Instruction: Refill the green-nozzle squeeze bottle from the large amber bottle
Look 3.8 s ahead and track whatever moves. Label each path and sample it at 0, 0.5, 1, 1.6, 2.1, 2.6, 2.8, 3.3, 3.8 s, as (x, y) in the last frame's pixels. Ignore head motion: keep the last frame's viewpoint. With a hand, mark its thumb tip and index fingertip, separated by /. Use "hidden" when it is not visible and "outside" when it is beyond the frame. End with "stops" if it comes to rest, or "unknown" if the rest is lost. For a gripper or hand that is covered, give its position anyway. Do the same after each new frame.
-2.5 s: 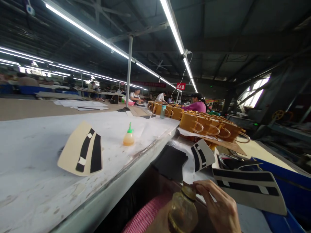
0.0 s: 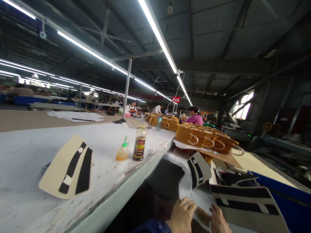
translucent squeeze bottle: (122, 153) (122, 153) (122, 153) (122, 153) (122, 153) (122, 153) (124, 151) (130, 157) (122, 197)
green nozzle cap: (125, 144) (125, 144) (125, 144) (125, 144) (125, 144) (125, 144) (126, 143) (129, 146) (133, 178)
left hand: (196, 219)/(197, 208) outside/(199, 217) (199, 230)/(199, 211) outside/(212, 230) (161, 180)/(163, 171) (129, 147)/(122, 144) (127, 149)/(122, 148) (137, 155)/(129, 147) (126, 205)/(127, 177)
right hand: (204, 206)/(206, 203) (219, 208)/(222, 207) (233, 207)/(234, 206) (249, 209)/(235, 202) (260, 201)/(224, 180) (195, 182)/(173, 179) (190, 179)/(169, 176) (172, 174)/(162, 170) (132, 179)/(135, 185)

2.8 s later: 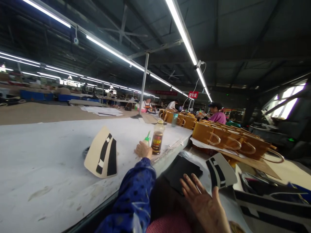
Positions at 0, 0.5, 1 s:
translucent squeeze bottle: (145, 146) (153, 151) (152, 187)
green nozzle cap: (147, 138) (153, 141) (162, 171)
left hand: (148, 144)/(143, 142) (159, 151)/(151, 142) (155, 195)/(153, 170)
right hand: (217, 183)/(192, 175) (198, 175)/(185, 168) (159, 173)/(160, 179)

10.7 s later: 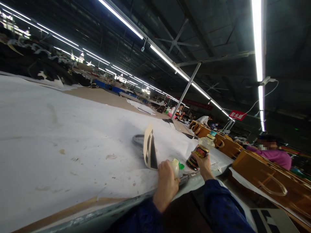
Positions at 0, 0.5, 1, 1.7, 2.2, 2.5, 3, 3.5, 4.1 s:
large amber bottle: (200, 153) (221, 169) (249, 201) (247, 209) (247, 210) (247, 209) (248, 210) (252, 210) (252, 209)
translucent squeeze bottle: (174, 168) (185, 183) (199, 213) (200, 220) (199, 222) stops
left hand: (175, 180)/(171, 162) (189, 197)/(183, 168) outside/(193, 190) outside/(194, 196) outside/(192, 197) outside/(194, 198) outside/(197, 203) outside/(197, 205) outside/(195, 203)
right hand: (197, 151)/(199, 150) (214, 177)/(224, 167) (251, 205)/(251, 181) (267, 215)/(254, 184) (265, 213)/(252, 183) (266, 214)/(252, 183) (269, 215)/(255, 183) (272, 213)/(259, 184) (274, 213)/(261, 183)

